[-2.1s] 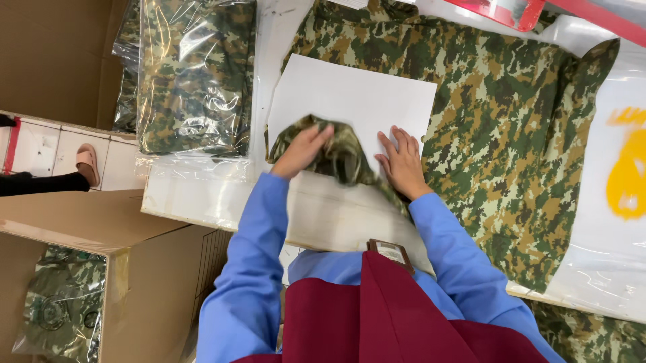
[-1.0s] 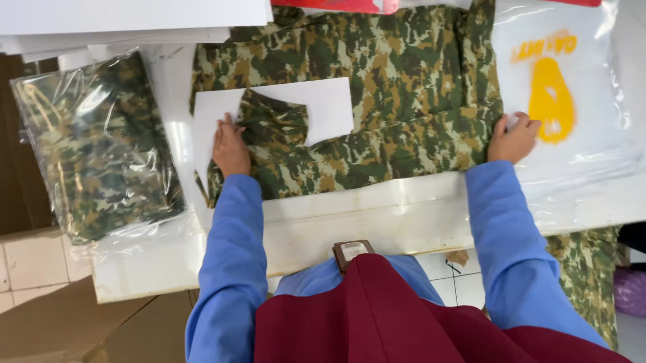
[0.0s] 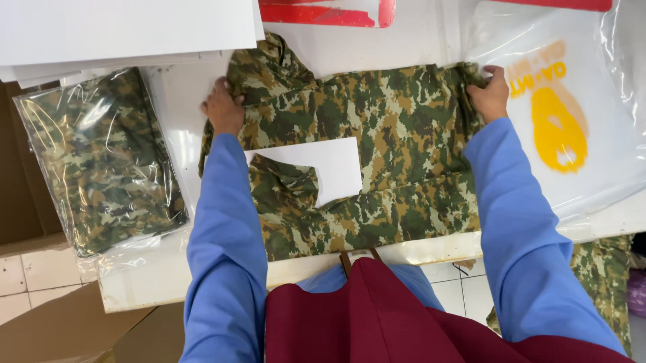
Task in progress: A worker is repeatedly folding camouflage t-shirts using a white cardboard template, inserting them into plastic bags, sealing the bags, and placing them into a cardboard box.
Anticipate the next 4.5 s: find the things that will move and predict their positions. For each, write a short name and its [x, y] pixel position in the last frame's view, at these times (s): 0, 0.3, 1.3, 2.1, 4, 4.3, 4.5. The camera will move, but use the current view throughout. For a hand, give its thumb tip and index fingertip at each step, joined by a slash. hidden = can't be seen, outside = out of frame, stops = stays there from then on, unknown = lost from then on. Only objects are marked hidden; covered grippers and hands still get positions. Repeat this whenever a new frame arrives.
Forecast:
camouflage t-shirt: [365, 156] [371, 191] [395, 170] [398, 171] [395, 169] [393, 165] [399, 158]
white cardboard insert: [303, 169] [303, 169] [221, 205] [227, 191] [216, 177] [215, 182] [212, 186]
left hand: [245, 95]/[220, 76] [240, 196]/[235, 195] [278, 208]/[256, 192] [274, 195]/[268, 192] [260, 187]/[258, 187] [265, 189]/[257, 193] [266, 190]/[258, 194]
right hand: [467, 82]/[487, 63] [529, 149]/[532, 145] [439, 128]/[454, 113] [273, 221]/[271, 191] outside unknown

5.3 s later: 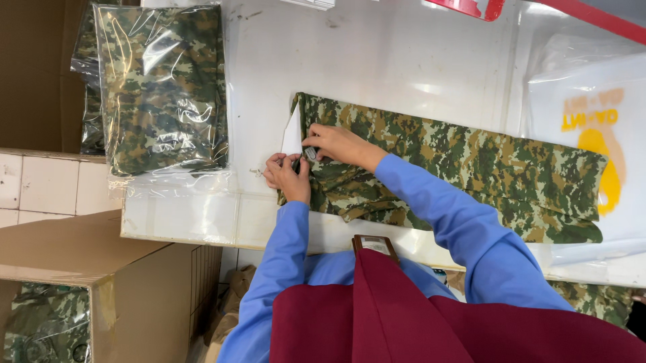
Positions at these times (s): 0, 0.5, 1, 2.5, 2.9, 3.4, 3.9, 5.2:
white cardboard insert: [293, 133] [293, 133] [291, 131] [300, 113] [290, 149] [294, 125] stops
small clear plastic clip: [310, 152] [307, 153] [307, 157] hidden [293, 154] [296, 153] [299, 155] hidden
right hand: [318, 156]/[309, 152] [314, 166]/[302, 155] [306, 158]/[306, 158] [299, 155]/[263, 137] [304, 161]/[283, 149] [307, 163]/[285, 152] [308, 156]/[273, 148] [308, 159]/[308, 158]

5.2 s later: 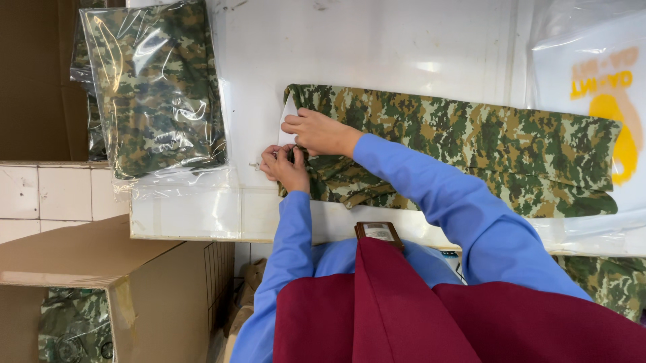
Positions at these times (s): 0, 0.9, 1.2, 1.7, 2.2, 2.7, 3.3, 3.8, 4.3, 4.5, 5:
camouflage t-shirt: [449, 149] [426, 156] [395, 97] [410, 103] [410, 109] stops
white cardboard insert: [289, 116] [286, 135] [322, 151] [386, 182] [387, 192] stops
clear plastic bag with yellow logo: [611, 117] [611, 117] [611, 117] [611, 117] [611, 117] [645, 140] outside [443, 124] [445, 140] [446, 136] [442, 115]
left hand: [297, 151]/[292, 153] [279, 163]/[276, 174] [342, 171]/[337, 168] [322, 162]/[318, 164] [331, 187]/[323, 184] [323, 183]/[313, 176] [365, 187]/[354, 165] [335, 191]/[331, 189] [362, 198]/[346, 201] [366, 202]/[351, 182] [323, 184]/[328, 149]
right hand: [304, 148]/[304, 147] [543, 138]/[552, 137] [393, 102]/[387, 87] [424, 173]/[427, 175] [434, 190]/[430, 196] [545, 167]/[554, 171] [599, 96]/[592, 103] [359, 166]/[358, 160] [369, 188]/[368, 191] [384, 181]/[386, 176] [451, 159]/[447, 143]

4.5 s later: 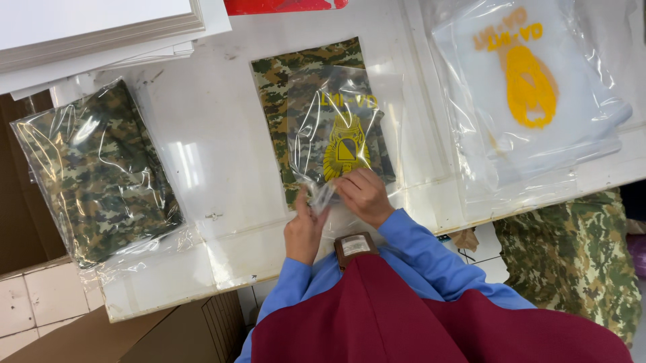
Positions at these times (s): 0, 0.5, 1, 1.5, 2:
clear plastic bag with yellow logo: [343, 143] [329, 127] [282, 97] [285, 75] [288, 53]
left hand: [328, 215]/[307, 201] [281, 211]/[274, 177] [266, 181]/[244, 160] [252, 67]/[253, 59] [264, 128]/[244, 109]
right hand: [335, 191]/[335, 187] [387, 155]/[379, 141] [363, 131]/[365, 113] [347, 26]/[345, 19] [355, 73]/[348, 59]

